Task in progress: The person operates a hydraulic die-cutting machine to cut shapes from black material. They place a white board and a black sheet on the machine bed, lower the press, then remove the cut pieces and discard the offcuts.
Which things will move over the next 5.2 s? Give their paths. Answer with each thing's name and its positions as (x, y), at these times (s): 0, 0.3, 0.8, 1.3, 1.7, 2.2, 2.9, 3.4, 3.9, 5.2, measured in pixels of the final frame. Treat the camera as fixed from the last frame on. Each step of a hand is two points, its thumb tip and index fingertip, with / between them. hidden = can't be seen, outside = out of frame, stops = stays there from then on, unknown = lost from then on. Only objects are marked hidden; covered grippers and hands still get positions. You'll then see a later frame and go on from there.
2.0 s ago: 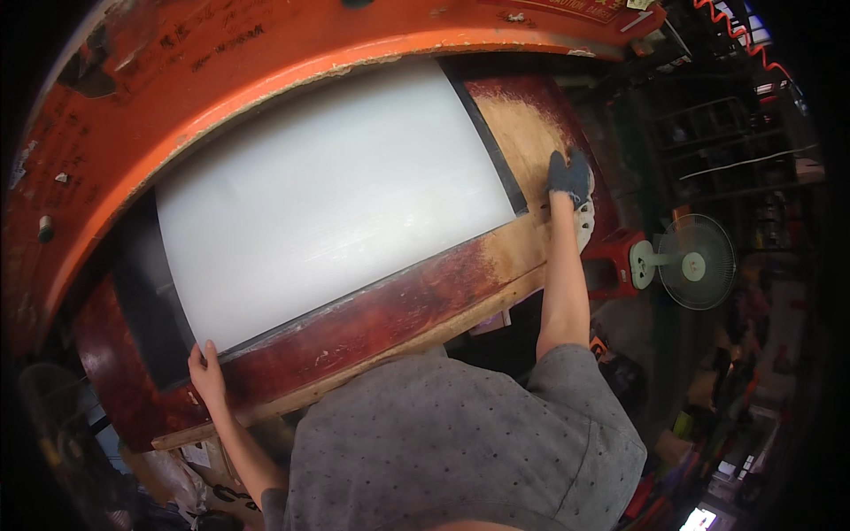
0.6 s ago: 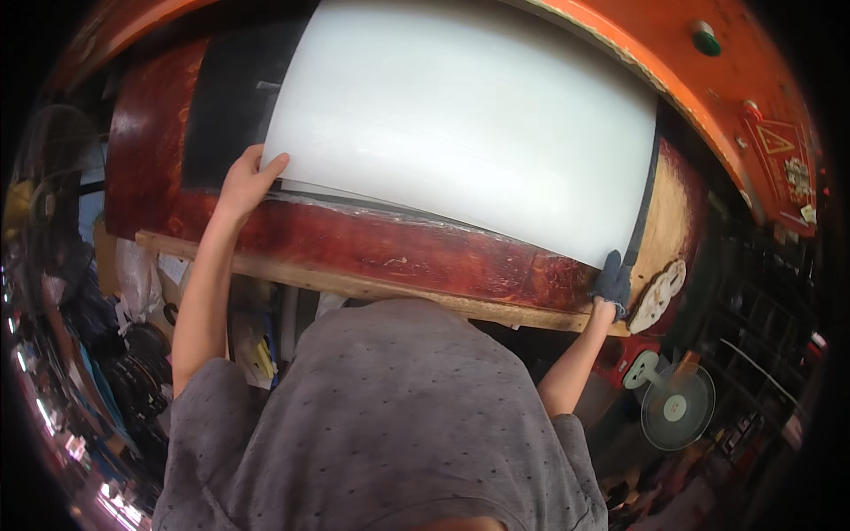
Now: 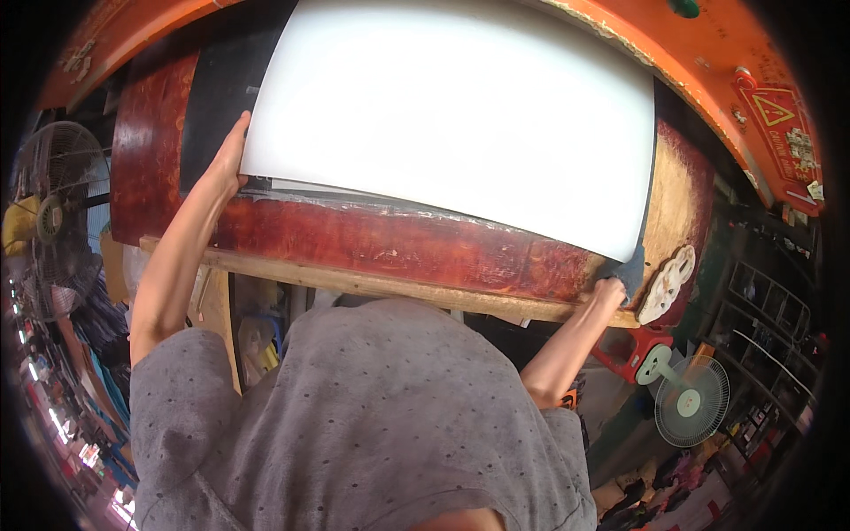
white cutting board: (458, 117) (460, 109) (456, 114) (459, 106) (428, 108) (439, 96) (425, 109) (438, 108) (465, 102) (481, 95)
left hand: (250, 111)/(266, 128) (253, 112)/(282, 124) (241, 157)/(260, 142) (310, 122)/(338, 95) (322, 113)/(345, 83) (327, 106)/(354, 72) (327, 107)/(353, 73) (324, 107)/(346, 85) (328, 101)/(358, 72) unknown
right hand: (648, 254)/(633, 244) (646, 255)/(627, 233) (638, 235)/(621, 214) (635, 256)/(607, 224) (567, 225)/(557, 210) (550, 194)/(546, 181) (393, 164)/(390, 161) (472, 205)/(464, 194) (475, 182)/(468, 185) (632, 225)/(635, 204)

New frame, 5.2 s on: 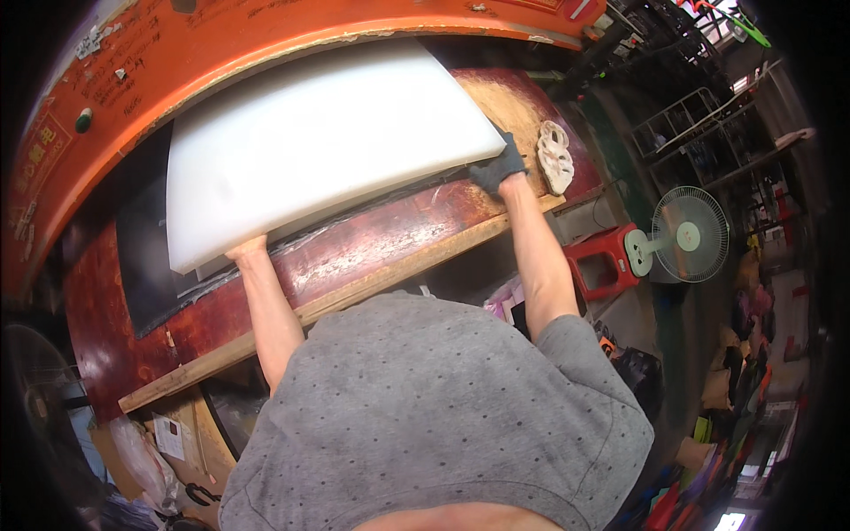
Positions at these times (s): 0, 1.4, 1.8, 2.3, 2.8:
white cutting board: (319, 146) (291, 150) (288, 142) stops
right hand: (482, 141)/(474, 130) (350, 157)/(325, 173) (350, 151)/(333, 168) (342, 141)/(329, 158) (343, 155)/(333, 166)

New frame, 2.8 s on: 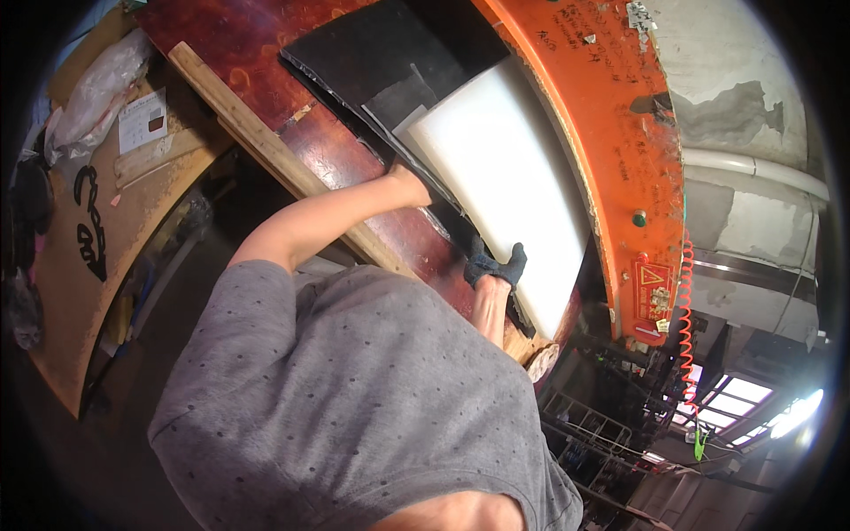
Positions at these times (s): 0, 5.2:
left hand: (449, 182)/(447, 164) (418, 131)/(417, 133)

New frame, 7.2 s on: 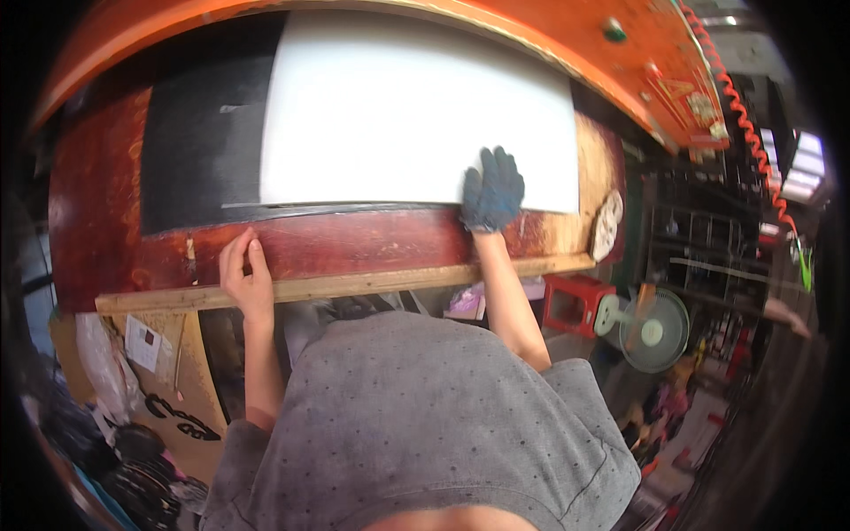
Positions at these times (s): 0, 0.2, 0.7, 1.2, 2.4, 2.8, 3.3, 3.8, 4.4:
beige cutting die with holes: (607, 224) (607, 224) (607, 224) (607, 224) (607, 224) (609, 215) (611, 225) (472, 102) (470, 78)
red wooden sliding machine bed: (365, 246) (365, 246) (365, 246) (365, 246) (365, 246) (365, 246) (365, 246) (365, 246) (373, 202)
left hand: (255, 245)/(250, 231) (293, 202)/(281, 176) (280, 150)/(242, 136) (284, 165)/(252, 153) (336, 173)/(324, 138) (331, 175)/(322, 140) (352, 176)/(342, 142) (394, 261)/(393, 251) (398, 235)/(394, 227)
right hand: (469, 169)/(488, 148) (465, 178)/(483, 160) (568, 199)/(567, 200) (575, 177)/(574, 186) (581, 205)/(584, 201) (597, 211)/(617, 215) (607, 211)/(609, 203) (445, 124)/(500, 79) (634, 92)/(650, 99)

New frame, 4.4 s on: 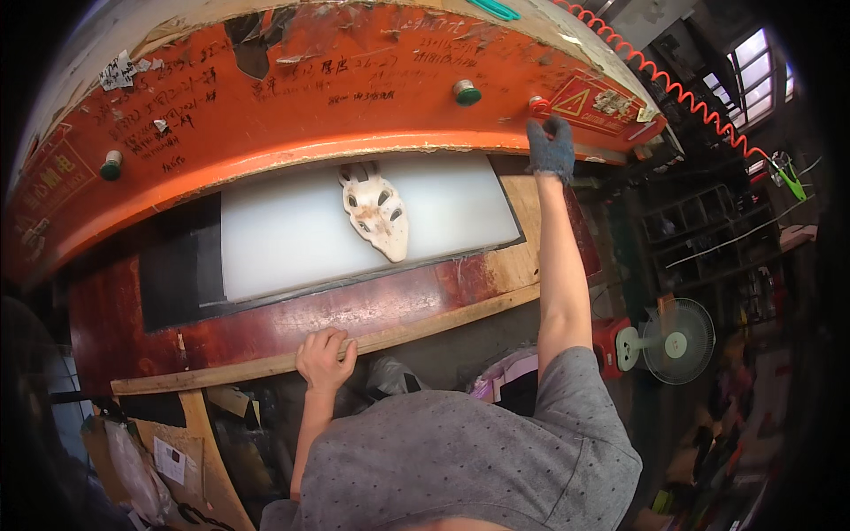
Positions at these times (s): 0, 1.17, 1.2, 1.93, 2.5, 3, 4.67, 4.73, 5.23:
red wooden sliding machine bed: (348, 316) (332, 253) (332, 253) (328, 266) (358, 251) (392, 244) stops
left hand: (352, 342)/(345, 336) (336, 291)/(327, 280) (336, 291)/(327, 280) (342, 301)/(333, 287) (321, 290)/(316, 283) (284, 294)/(275, 281) (443, 368)/(443, 370) (444, 362)/(443, 364) (459, 365)/(458, 366)
right hand: (529, 123)/(551, 121) (440, 233)/(438, 240) (428, 240)/(428, 246) (385, 242)/(391, 241) (513, 331)/(513, 333) (569, 259)/(565, 264) (631, 181)/(629, 186) (631, 181)/(630, 186) (595, 243)/(588, 244)

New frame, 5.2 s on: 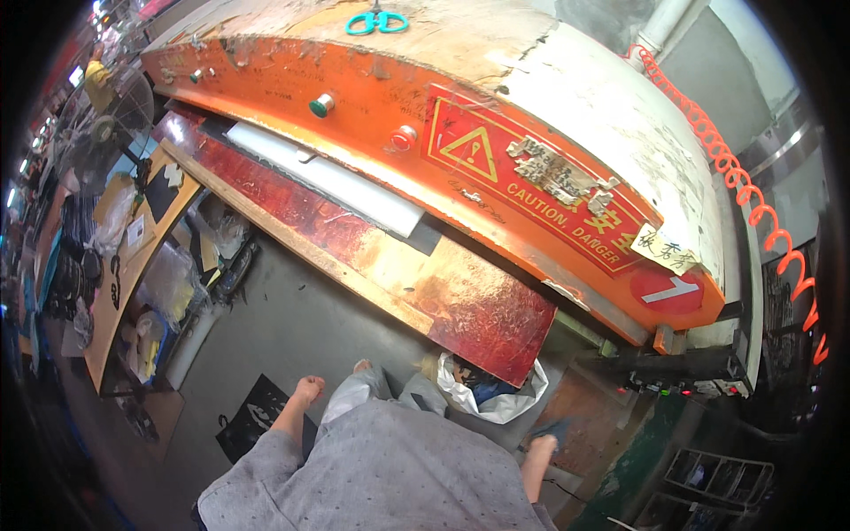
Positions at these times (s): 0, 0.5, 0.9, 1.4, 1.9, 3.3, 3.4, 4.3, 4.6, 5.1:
left hand: (323, 382)/(323, 382) (323, 375)/(323, 376) (317, 367)/(315, 371) (333, 355)/(330, 358) (322, 367)/(318, 369) (347, 356)/(346, 358) (347, 360)/(348, 360) (536, 391)/(542, 388) (607, 395)/(619, 391) (631, 424)/(633, 420)
right hand: (568, 420)/(560, 415) (511, 437)/(502, 434) (539, 423)/(536, 421) (689, 405)/(676, 407) (671, 383)/(662, 390) (642, 398)/(646, 391) (659, 398)/(655, 391) (583, 382)/(586, 368) (584, 376)/(590, 368) (596, 372)/(602, 376)

